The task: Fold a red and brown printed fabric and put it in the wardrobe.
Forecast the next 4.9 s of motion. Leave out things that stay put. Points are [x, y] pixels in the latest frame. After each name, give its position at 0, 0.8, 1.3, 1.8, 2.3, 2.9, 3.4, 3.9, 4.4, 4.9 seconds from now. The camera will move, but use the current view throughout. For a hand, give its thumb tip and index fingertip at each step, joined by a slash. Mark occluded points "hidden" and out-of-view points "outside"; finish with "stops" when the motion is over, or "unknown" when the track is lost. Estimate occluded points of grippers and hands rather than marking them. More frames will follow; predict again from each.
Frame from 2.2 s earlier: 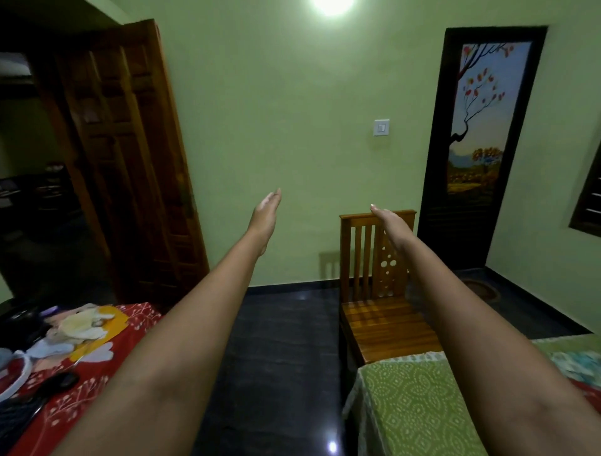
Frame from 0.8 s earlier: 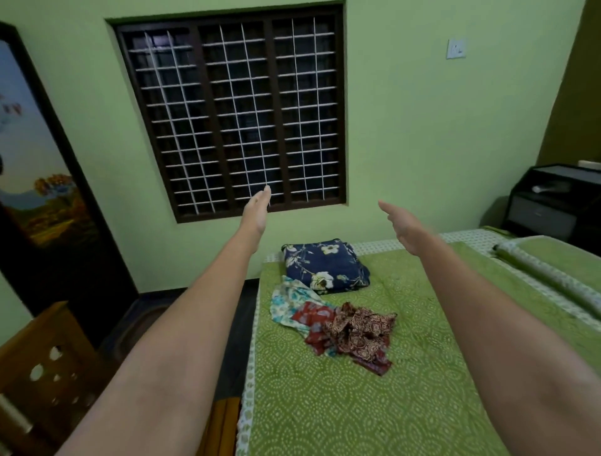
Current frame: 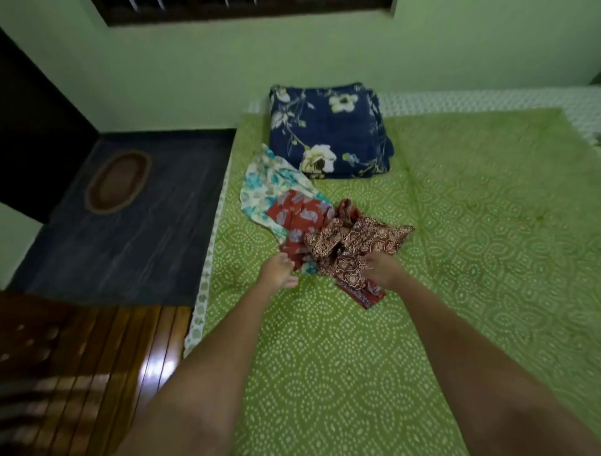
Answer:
red and brown printed top: [351, 244] [333, 275] [288, 208] hidden hidden [305, 359] [258, 329] [258, 357] [265, 358] [266, 353]
left hand: [291, 267]/[286, 260] [281, 275]/[279, 280] [221, 132]/[222, 145] outside unknown
right hand: [361, 273]/[364, 262] [362, 270]/[355, 264] [407, 109]/[412, 118] unknown

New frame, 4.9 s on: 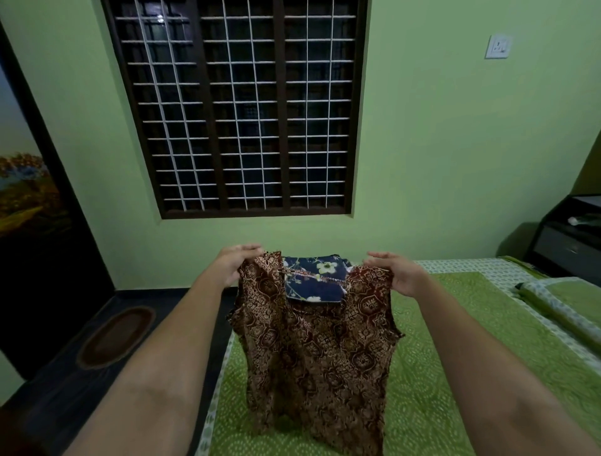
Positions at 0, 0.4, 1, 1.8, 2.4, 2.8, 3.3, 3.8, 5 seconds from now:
red and brown printed top: [317, 355] [319, 353] [311, 352] [314, 354] [319, 328] [322, 292] [334, 315] [348, 344] [327, 343]
left hand: [267, 258]/[266, 252] [268, 259]/[255, 257] [306, 243]/[302, 237] [320, 232]/[314, 202] [277, 273]/[276, 267] [311, 302]/[298, 279] [314, 280]/[333, 290] [311, 259]/[334, 266] [311, 286]/[300, 275]
right hand: [367, 266]/[363, 260] [367, 274]/[382, 273] [327, 253]/[327, 257] [311, 243]/[319, 246] [343, 210]/[341, 213] [348, 201]/[347, 204] [354, 171]/[363, 159] [380, 274]/[362, 308] [350, 293]/[357, 283]

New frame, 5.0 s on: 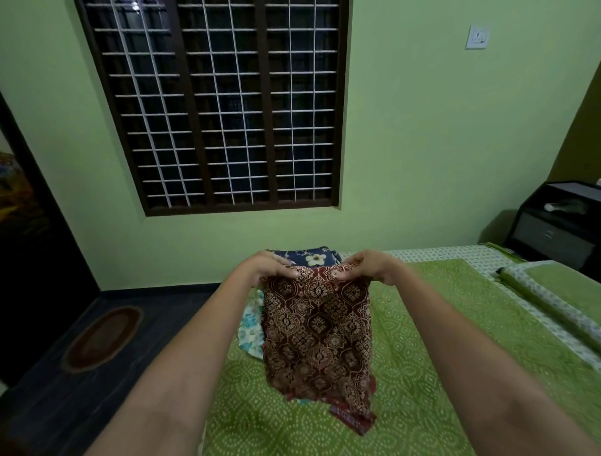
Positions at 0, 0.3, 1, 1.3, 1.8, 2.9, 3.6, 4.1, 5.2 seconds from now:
red and brown printed top: [316, 331] [308, 319] [330, 316] [313, 321] [310, 319] [369, 294] outside hidden hidden
left hand: [299, 276]/[289, 266] [288, 269]/[283, 267] [301, 285]/[283, 288] [300, 278]/[274, 279] [291, 279]/[296, 272] [303, 278]/[327, 302] outside unknown
right hand: [337, 281]/[344, 272] [338, 271]/[349, 268] [347, 251]/[345, 264] [354, 290]/[359, 294] [341, 292]/[343, 264] [403, 284]/[394, 290] outside unknown

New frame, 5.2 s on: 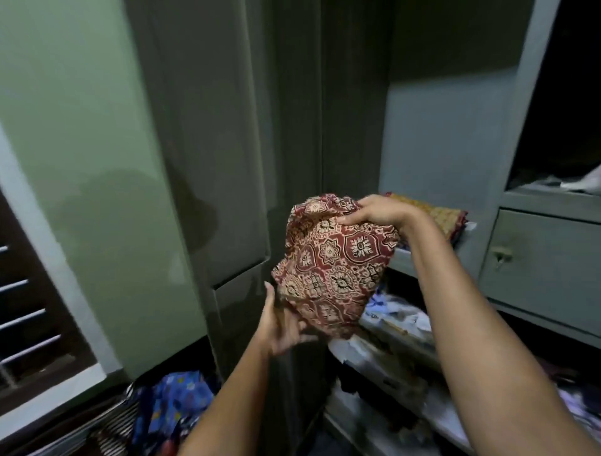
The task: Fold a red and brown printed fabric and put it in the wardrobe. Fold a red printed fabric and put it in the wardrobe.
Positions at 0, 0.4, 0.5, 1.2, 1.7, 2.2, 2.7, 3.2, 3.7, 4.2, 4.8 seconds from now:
red and brown printed top: [333, 263] [379, 245] [389, 229] [416, 220] [416, 222] [404, 209] [385, 211] [385, 211] hidden hidden hidden
left hand: [276, 272]/[312, 284] [351, 217]/[350, 220] [361, 201]/[360, 203] [415, 205]/[416, 203] [396, 187]/[387, 187] [374, 180]/[382, 190] [375, 187]/[390, 199] [494, 288]/[552, 325] unknown
right hand: [342, 222]/[346, 223] [407, 227]/[415, 228] [419, 219]/[426, 220] [419, 207]/[424, 205] [443, 207]/[468, 213] [431, 195]/[434, 211] [458, 222]/[473, 236] outside unknown

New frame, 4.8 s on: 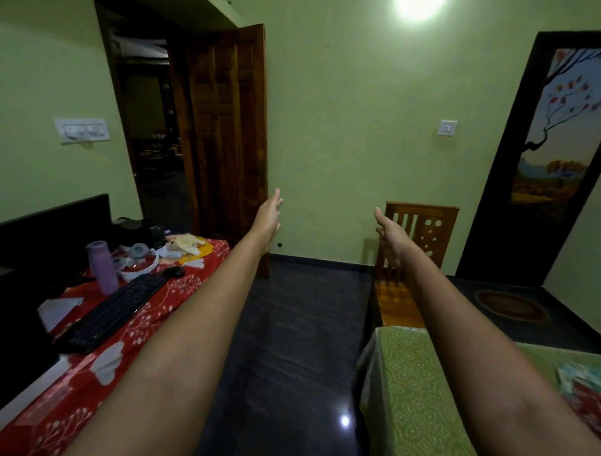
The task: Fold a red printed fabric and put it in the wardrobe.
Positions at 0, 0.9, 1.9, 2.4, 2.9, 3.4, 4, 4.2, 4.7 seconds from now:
red top with pale leaf print: [588, 407] [588, 407] [588, 407] [588, 407] [588, 407] [594, 428] outside outside [592, 286]
left hand: [278, 188]/[278, 191] [349, 155]/[352, 157] [492, 173]/[508, 178] [556, 218]/[568, 226] [573, 380]/[573, 386] [533, 439]/[547, 450] [599, 333]/outside [598, 290]/outside outside
right hand: [375, 203]/[378, 214] [398, 164]/[402, 172] [543, 219]/[565, 228] outside [600, 426]/[600, 434] outside outside outside outside

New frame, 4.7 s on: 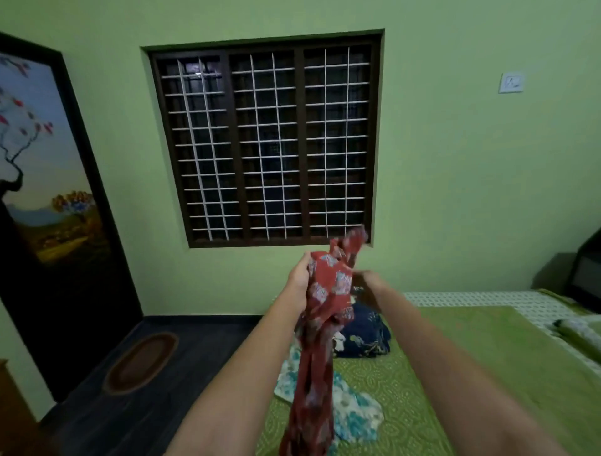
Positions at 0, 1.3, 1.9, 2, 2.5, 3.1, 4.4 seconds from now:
red top with pale leaf print: [319, 338] [323, 366] [324, 370] [330, 364] [309, 380] [327, 409] [332, 310]
left hand: [313, 250]/[334, 266] [283, 286]/[287, 291] [226, 258]/[230, 264] [233, 252]/[234, 263] [234, 285]/[233, 300] [251, 330]/[248, 333] [207, 213]/[211, 210]
right hand: [347, 273]/[340, 278] [383, 327]/[375, 332] [413, 268]/[413, 266] [403, 260]/[396, 268] [417, 297]/[417, 302] [404, 341]/[410, 340] [493, 214]/[487, 214]

